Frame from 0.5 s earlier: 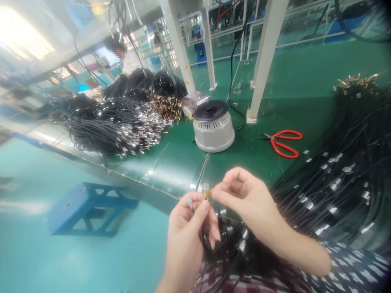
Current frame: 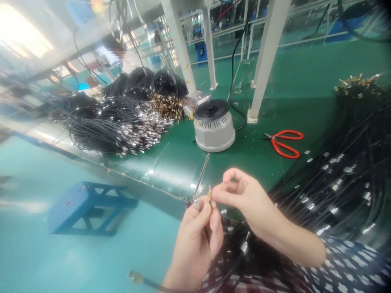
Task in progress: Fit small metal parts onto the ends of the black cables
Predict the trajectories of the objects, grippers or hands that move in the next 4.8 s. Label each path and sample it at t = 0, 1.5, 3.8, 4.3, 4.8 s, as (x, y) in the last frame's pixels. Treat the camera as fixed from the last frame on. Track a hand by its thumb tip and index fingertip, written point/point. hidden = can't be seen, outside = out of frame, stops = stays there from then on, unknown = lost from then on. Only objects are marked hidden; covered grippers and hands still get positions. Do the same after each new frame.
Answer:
black cable with metal connectors: (208, 228) (208, 232) hidden hidden (178, 209)
right hand: (213, 193)/(228, 185) (205, 199)/(220, 186) (182, 115)/(179, 119) (182, 108)/(179, 112) (187, 156)/(196, 199)

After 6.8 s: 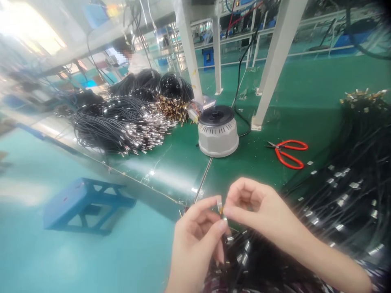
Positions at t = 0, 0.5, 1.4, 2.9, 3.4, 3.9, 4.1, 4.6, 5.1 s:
bundle of black cables with white labels: (327, 210) (327, 210) (327, 210) (327, 210) (293, 233) (308, 219) (315, 221) (269, 179) (259, 165)
left hand: (226, 219)/(221, 202) (228, 220)/(223, 203) (227, 213)/(225, 225) (164, 209)/(164, 207) (197, 240)/(195, 214) unknown
right hand: (223, 211)/(232, 206) (224, 211)/(232, 207) (223, 206)/(234, 197) (237, 175)/(234, 172) unknown

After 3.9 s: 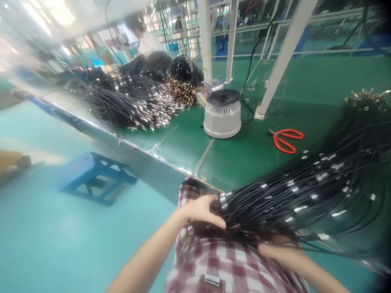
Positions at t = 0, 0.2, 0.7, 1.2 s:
bundle of black cables with white labels: (290, 194) (296, 194) (262, 153) (254, 143)
right hand: (253, 238)/(249, 226) (225, 240)/(222, 220) (244, 126)/(225, 124) (232, 119)/(218, 114)

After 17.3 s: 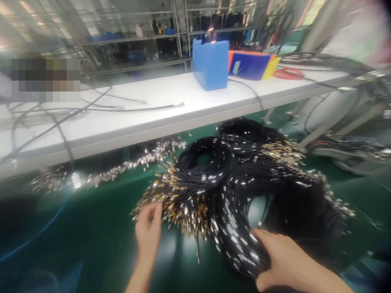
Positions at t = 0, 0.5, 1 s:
bundle of black cables with white labels: (244, 203) (290, 207) (291, 206)
right hand: (265, 283)/(251, 233) (317, 264)/(301, 241) outside/(285, 241)

